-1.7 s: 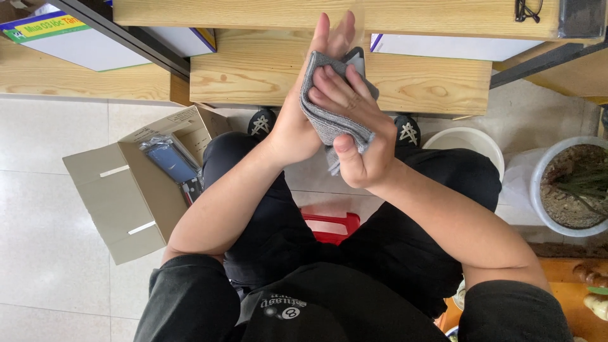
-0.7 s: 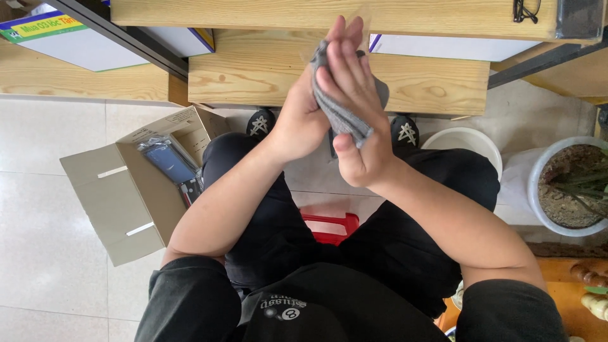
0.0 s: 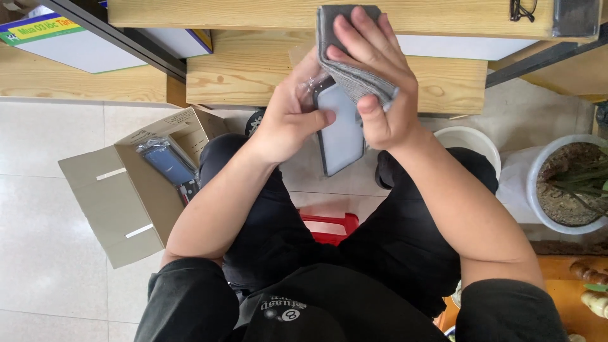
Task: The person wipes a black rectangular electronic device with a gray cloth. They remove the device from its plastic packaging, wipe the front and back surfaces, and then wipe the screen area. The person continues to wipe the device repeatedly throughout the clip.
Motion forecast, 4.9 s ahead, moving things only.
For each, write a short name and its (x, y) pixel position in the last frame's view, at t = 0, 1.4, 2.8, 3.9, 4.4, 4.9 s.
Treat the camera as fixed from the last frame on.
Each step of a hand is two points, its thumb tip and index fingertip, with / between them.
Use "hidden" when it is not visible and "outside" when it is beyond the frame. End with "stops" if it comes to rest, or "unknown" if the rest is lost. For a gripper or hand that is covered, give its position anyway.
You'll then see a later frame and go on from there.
gray cloth: (353, 55) (399, 67) (348, 87) (333, 79) (365, 56) (322, 94)
black-edged rectangular device in plastic sleeve: (339, 123) (336, 129) (330, 134) (330, 122) (340, 123) (337, 127)
left hand: (340, 113)/(340, 34) (334, 105)/(343, 37) (336, 122)/(346, 107) (340, 92)/(334, 31) (340, 114)/(350, 40) (346, 84)/(329, 17)
right hand: (367, 102)/(329, 50) (440, 49)/(385, 26) (344, 158)/(302, 107) (338, 95)/(334, 32) (362, 63)/(365, 8) (320, 157)/(282, 112)

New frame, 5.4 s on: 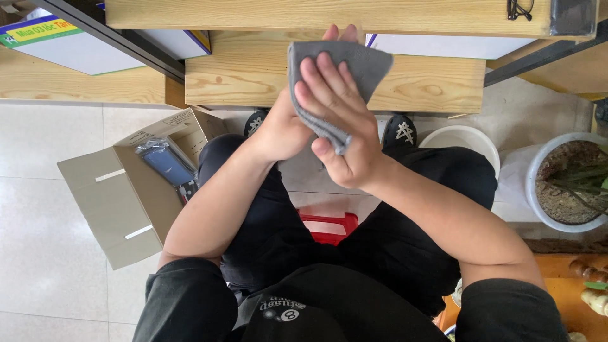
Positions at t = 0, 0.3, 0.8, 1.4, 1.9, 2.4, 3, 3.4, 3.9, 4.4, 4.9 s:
gray cloth: (334, 84) (341, 73) (342, 73) (401, 54) (334, 77) (374, 63) (363, 73) (413, 57) (360, 64) (379, 69) (384, 53)
black-edged rectangular device in plastic sleeve: (333, 131) (332, 134) (333, 138) (326, 120) (323, 134) (339, 137) (340, 134) (342, 114) (332, 113) (336, 106) (330, 84)
left hand: (346, 100)/(329, 29) (329, 115)/(333, 38) (332, 126)/(341, 118) (315, 108)/(323, 25) (328, 116)/(339, 52) (334, 124)/(352, 49) (330, 126)/(349, 42) (336, 81)/(333, 46) (328, 81)/(333, 50) (325, 81)/(338, 45) (300, 48)/(317, 21)
right hand: (319, 143)/(298, 87) (344, 111)/(315, 79) (342, 123)/(308, 90) (443, 32)/(428, 70) (335, 101)/(337, 49) (385, 42)/(365, 31) (362, 60)/(360, 20) (428, 49)/(427, 4) (374, 84)/(342, 67) (387, 67)/(365, 36) (371, 108)/(360, 38)

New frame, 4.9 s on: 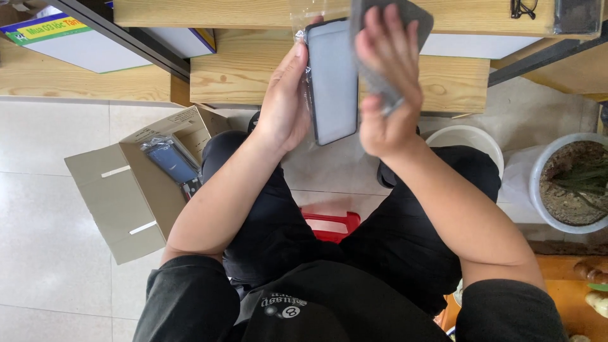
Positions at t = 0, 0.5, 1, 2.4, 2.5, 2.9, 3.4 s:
gray cloth: (385, 49) (342, 57) (354, 64) (327, 76) (344, 60) (400, 45) (363, 65)
black-edged rectangular device in plastic sleeve: (333, 82) (335, 103) (300, 43) (297, 33) (314, 45) (315, 37) (274, 28)
left hand: (303, 46)/(320, 19) (320, 76)/(352, 50) (269, 15)/outside (276, 36)/(288, 2) (302, 51)/(316, 16) (310, 66)/(300, 18) (316, 48)/(302, 23)
right hand: (372, 103)/(361, 35) (326, 83)/(326, 27) (356, 110)/(338, 48) (319, 96)/(322, 45) (336, 77)/(339, 20) (460, 5)/outside (354, 85)/(355, 35)

